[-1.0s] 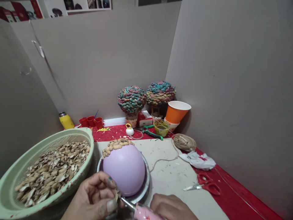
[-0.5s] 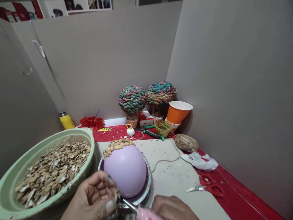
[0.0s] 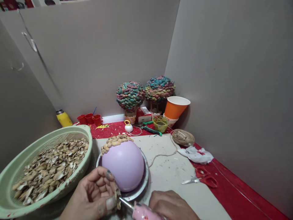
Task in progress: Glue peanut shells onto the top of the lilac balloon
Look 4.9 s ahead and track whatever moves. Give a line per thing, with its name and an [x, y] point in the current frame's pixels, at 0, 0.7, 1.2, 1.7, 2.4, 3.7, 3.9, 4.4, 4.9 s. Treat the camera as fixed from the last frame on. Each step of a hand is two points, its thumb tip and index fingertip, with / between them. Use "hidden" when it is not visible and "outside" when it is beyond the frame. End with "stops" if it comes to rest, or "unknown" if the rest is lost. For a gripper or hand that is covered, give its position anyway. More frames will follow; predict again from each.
pink hot glue gun: hidden [147, 214] [148, 212] [150, 211] [153, 213] [152, 216] [152, 218] stops
peanut shell: [118, 197] [118, 197] [119, 198] [120, 196] [118, 193] [114, 187] [114, 187] [116, 188] [118, 189]
left hand: [116, 199]/[112, 182] [118, 196]/[111, 181] [120, 198]/[112, 181] [120, 196]/[111, 179] [114, 192]/[106, 176] [110, 188]/[101, 173] [109, 188]/[100, 173] unknown

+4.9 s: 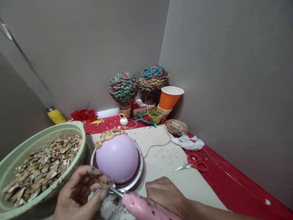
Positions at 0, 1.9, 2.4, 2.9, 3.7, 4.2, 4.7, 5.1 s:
pink hot glue gun: [144, 208] [160, 160] [153, 168] stops
peanut shell: [110, 184] hidden hidden [70, 166] hidden hidden hidden [110, 154]
lilac balloon: [117, 157] [117, 157] [117, 157] [118, 163] stops
right hand: [156, 208]/[165, 216] [160, 165]/[163, 162] [150, 157]/[143, 139] [114, 162]/[102, 130] [117, 166]/[105, 129] [116, 167]/[105, 129] [117, 167]/[105, 130] [121, 167]/[108, 130]

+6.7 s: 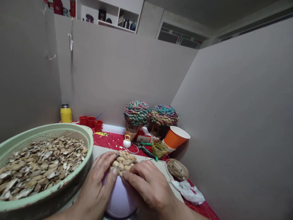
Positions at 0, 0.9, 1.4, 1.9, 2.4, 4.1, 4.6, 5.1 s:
lilac balloon: [121, 188] [122, 189] [122, 187] [123, 188] [120, 181] hidden [117, 178] [116, 183]
left hand: [114, 167]/[118, 156] [113, 168]/[118, 157] [118, 176]/[116, 157] [117, 177]/[116, 158] [108, 168]/[111, 154] unknown
right hand: [129, 176]/[123, 178] [135, 194]/[127, 190] [140, 186]/[139, 161] [129, 181]/[130, 151] [127, 176]/[128, 149] [151, 160]/[143, 143] [143, 164]/[143, 148] [145, 178]/[145, 158]

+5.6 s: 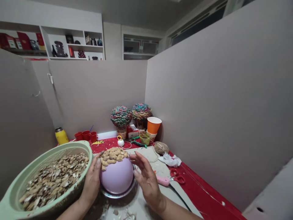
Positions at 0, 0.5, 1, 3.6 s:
pink hot glue gun: [163, 180] [163, 180] [163, 180] [172, 152]
left hand: [99, 159]/[102, 153] [101, 158]/[103, 153] [99, 158]/[102, 153] outside
right hand: [136, 171]/[136, 154] [136, 167]/[136, 151] [134, 167]/[133, 152] [173, 162]/[166, 156]

